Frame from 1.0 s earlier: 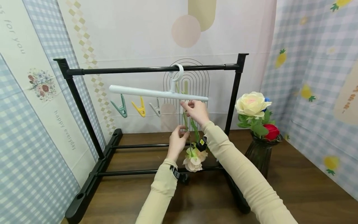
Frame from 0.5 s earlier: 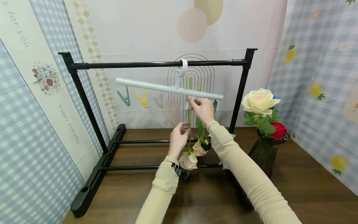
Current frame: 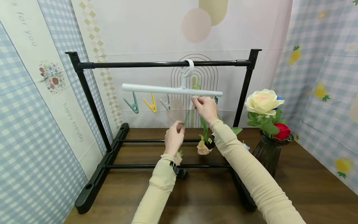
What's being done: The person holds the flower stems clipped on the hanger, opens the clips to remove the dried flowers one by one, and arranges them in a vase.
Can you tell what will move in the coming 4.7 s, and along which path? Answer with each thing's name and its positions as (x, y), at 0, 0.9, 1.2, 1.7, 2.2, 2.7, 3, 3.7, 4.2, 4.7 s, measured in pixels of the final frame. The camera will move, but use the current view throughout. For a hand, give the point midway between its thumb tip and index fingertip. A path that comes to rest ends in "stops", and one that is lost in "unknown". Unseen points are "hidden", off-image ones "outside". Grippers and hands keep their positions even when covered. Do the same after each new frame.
large peach rose with bare stem: (178, 156) (123, 138) (122, 138) (116, 136) (131, 136) (143, 138) (151, 137) (179, 130) (230, 79) (233, 63)
left hand: (186, 124) (156, 125) (157, 127) (153, 126) (169, 131) (181, 134) (188, 134) (218, 133) (251, 148) (263, 164)
right hand: (194, 101) (196, 104) (196, 104) (194, 105) (185, 126) (190, 133) (198, 132) (228, 133) (248, 128) (262, 111)

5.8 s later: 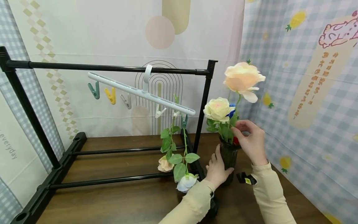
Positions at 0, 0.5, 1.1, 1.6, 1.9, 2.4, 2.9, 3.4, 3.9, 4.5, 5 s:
large peach rose with bare stem: (243, 82) (251, 95) (253, 125) (256, 127) stops
peach rose with leafy stem: (166, 159) (166, 159) (166, 159) (166, 159) (166, 159) (166, 159) (169, 156) (168, 155) (168, 165) (169, 169) (157, 165)
left hand: (227, 156) (227, 156) (226, 156) (226, 157) (226, 156) (207, 140) (174, 120) (175, 123) (175, 124) (176, 125) (171, 128)
right hand: (234, 126) (235, 134) (239, 130) (241, 138) (243, 144) (223, 148) (180, 141) (177, 131) (175, 118) (176, 113) (175, 112)

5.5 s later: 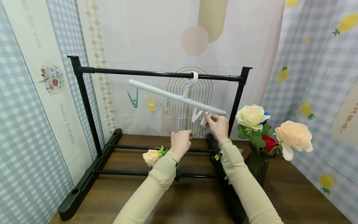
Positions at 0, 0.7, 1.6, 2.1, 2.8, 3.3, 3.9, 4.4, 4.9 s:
peach rose with leafy stem: (155, 156) (154, 152) (157, 155) (155, 152) (167, 139) (202, 116) (252, 89) (278, 80) (296, 87)
left hand: (192, 138) (195, 149) (198, 156) (198, 153) (222, 150) (234, 162) (248, 172) (253, 163) (256, 157)
right hand: (206, 117) (208, 124) (202, 158) (202, 153) (221, 141) (247, 136) (266, 130) (270, 131) (276, 132)

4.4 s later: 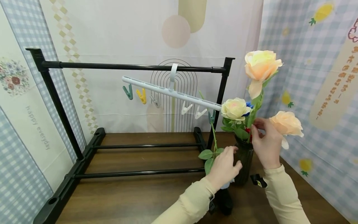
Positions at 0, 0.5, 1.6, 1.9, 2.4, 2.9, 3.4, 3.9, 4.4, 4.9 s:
peach rose with leafy stem: (261, 72) (277, 79) (245, 99) (246, 103) stops
pale blue rose with leafy stem: (211, 165) (211, 165) (211, 165) (211, 165) (211, 165) (211, 165) (211, 165) (216, 174) (214, 179) (204, 178)
left hand: (239, 154) (242, 149) (243, 149) (243, 149) (242, 149) (232, 144) (209, 126) (214, 139) (214, 142) (207, 141)
right hand: (255, 122) (260, 124) (252, 131) (252, 135) (253, 139) (245, 146) (217, 135) (211, 114) (207, 114) (206, 115)

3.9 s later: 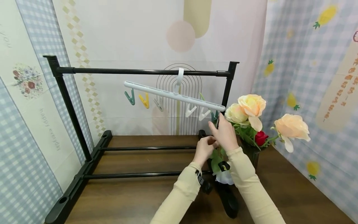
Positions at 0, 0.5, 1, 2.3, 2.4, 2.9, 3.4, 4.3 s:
pale blue rose with leafy stem: (223, 174) (220, 180) (211, 179) (141, 154) (139, 150) (138, 150) (140, 152) (147, 159)
left hand: (220, 141) (219, 144) (212, 143) (172, 144) (172, 146) (172, 151) (175, 150) (180, 154)
right hand: (216, 116) (212, 117) (211, 117) (208, 121) (208, 121) (202, 132) (184, 148) (187, 150)

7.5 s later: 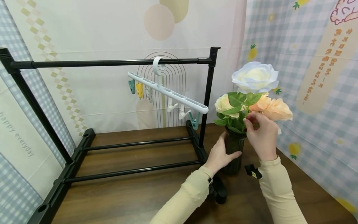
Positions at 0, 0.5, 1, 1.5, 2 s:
pale blue rose with leafy stem: (254, 82) (253, 92) (250, 101) (247, 108) (245, 110)
right hand: (247, 118) (245, 125) (243, 129) (240, 131) (240, 133)

